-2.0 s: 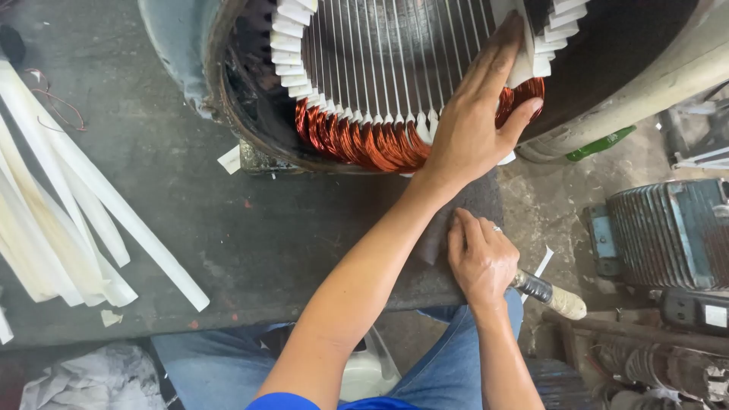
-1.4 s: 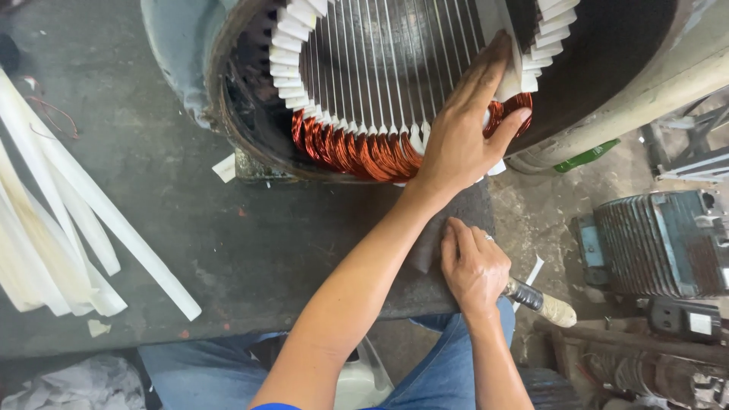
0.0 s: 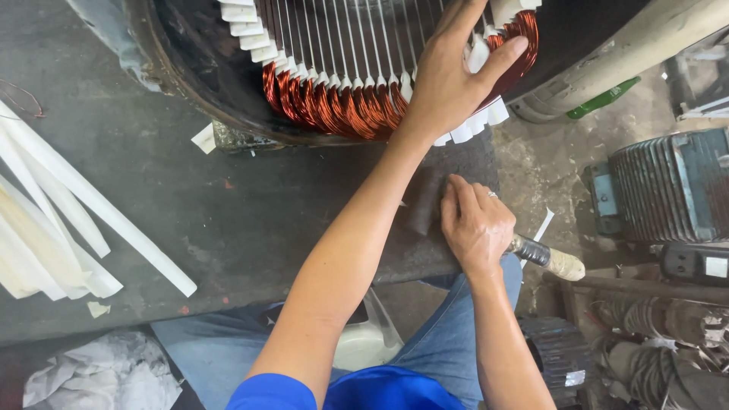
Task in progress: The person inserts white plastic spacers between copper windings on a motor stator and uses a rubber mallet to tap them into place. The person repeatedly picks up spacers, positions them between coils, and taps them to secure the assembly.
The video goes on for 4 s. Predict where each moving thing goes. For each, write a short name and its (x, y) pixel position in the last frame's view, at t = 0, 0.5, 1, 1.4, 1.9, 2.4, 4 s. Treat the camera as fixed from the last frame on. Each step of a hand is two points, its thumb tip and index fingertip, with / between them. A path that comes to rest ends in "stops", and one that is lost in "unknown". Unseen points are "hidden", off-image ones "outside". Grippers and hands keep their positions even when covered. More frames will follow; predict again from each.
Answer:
copper wire coil bundle: (510, 75) (510, 75) (510, 75) (510, 75) (490, 135) (513, 112) (509, 45)
left hand: (522, 40)/outside (521, 47)/outside (520, 30)/(510, 4) outside (433, 31)/(421, 22) (429, 48)/(405, 13) (371, 53)/(391, 40)
right hand: (457, 184)/(452, 182) (457, 184)/(452, 183) (457, 185)/(452, 183) (454, 186)/(452, 181) (503, 150)/(505, 130) (523, 60)/(506, 30) (518, 33)/(520, 35)

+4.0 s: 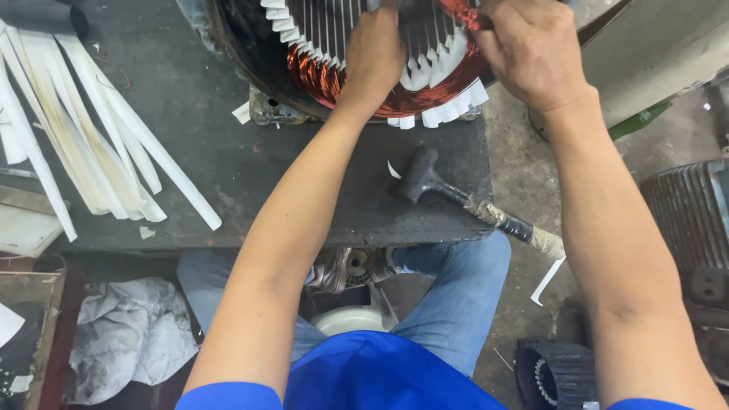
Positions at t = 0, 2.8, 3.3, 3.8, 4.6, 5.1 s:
copper wire coil bundle: (461, 14) (447, 49) (435, 51) (420, 53) (434, 62) (399, 74)
left hand: (380, 43)/(395, 32) (303, 113)/(283, 90) (372, 74)/(347, 46) (387, 47)/(348, 6) (444, 67)/(395, 63) (448, 63)/(419, 48)

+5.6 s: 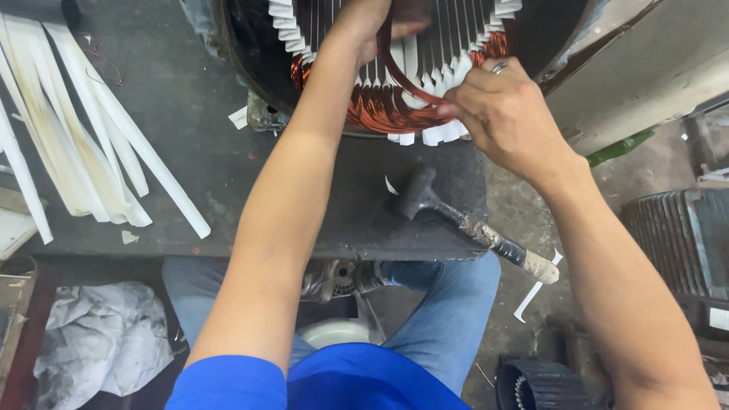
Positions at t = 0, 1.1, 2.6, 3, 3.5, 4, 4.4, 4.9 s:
copper wire coil bundle: (419, 93) (423, 114) (417, 109) (419, 112) (418, 113) (422, 112) (422, 113) (417, 107)
left hand: outside (413, 75)/(403, 104) (409, 96)/(421, 91) (411, 97)/(420, 90) (413, 98)/(422, 89) (416, 104)/(425, 90) stops
right hand: (438, 108)/(460, 114) (435, 123)/(466, 128) (421, 120)/(433, 112) (418, 117)/(438, 116) (416, 114)/(436, 115) (423, 111)/(436, 114) (427, 111)/(438, 116) (430, 94)/(433, 108)

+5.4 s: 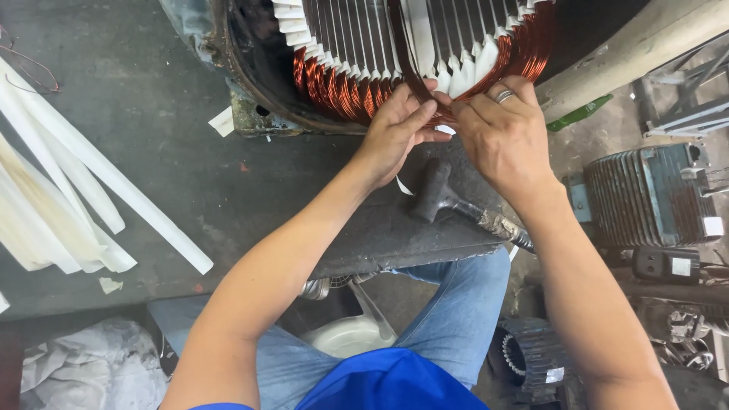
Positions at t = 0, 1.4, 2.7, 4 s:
right hand: (456, 100)/(458, 113) (460, 109)/(463, 117) (461, 110)/(468, 124) (466, 109)/(464, 116)

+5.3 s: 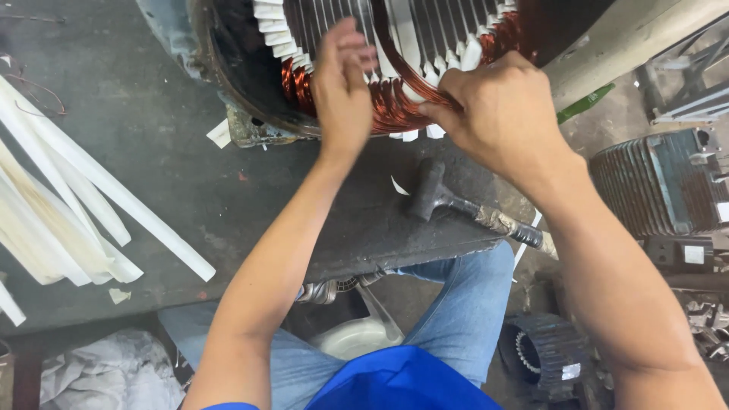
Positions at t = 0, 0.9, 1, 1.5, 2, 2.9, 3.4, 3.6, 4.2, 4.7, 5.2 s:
copper wire coil bundle: (424, 91) (412, 88) (416, 88) (432, 105) (427, 108) (424, 104) (410, 97) (410, 98) (417, 104) (410, 93) (409, 113)
left hand: (350, 55)/(352, 22) outside outside (464, 144)/(448, 107) (434, 142)/(424, 112) (432, 132)/(421, 106) (409, 126)/(411, 113) (400, 119)/(409, 103) (411, 165)/(415, 130) (400, 156)/(408, 121) (405, 157)/(407, 125)
right hand: (419, 108)/(467, 103) (428, 106)/(465, 106) (440, 105)/(468, 107) (463, 137)/(473, 112) (454, 135)/(462, 114) (443, 110)/(448, 120) (427, 111)/(418, 94) (423, 99)/(424, 102) (435, 103)/(436, 116) (427, 95)/(428, 111) (440, 110)/(429, 120)

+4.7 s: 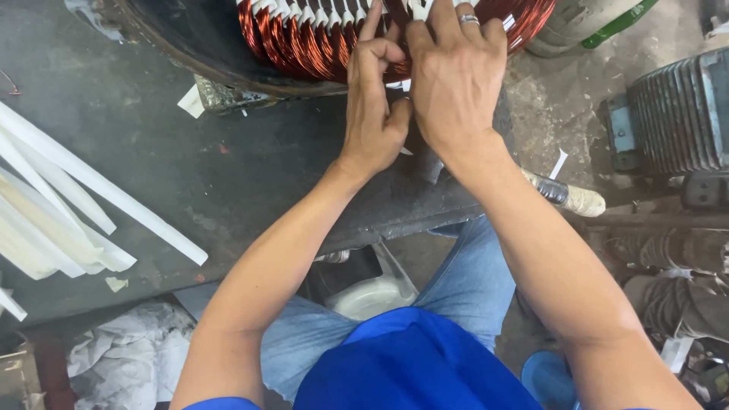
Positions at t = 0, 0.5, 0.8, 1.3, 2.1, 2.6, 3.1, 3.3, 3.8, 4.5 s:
copper wire coil bundle: (403, 28) (403, 55) (404, 54) (405, 34) (404, 36) (402, 30) stops
left hand: (396, 111)/(402, 66) (401, 112)/(400, 72) (401, 113)/(400, 74) (402, 109)/(410, 55) (391, 107)/(395, 37) (413, 91)/(401, 38) (420, 90)/(402, 39) (419, 91)/(401, 39) (422, 92)/(402, 40) (412, 96)/(404, 41)
right hand: (425, 29)/(427, 50) (443, 47)/(429, 61) (442, 47)/(429, 54) (425, 27)/(424, 39) (431, 34)/(429, 54) (429, 43)/(424, 53) stops

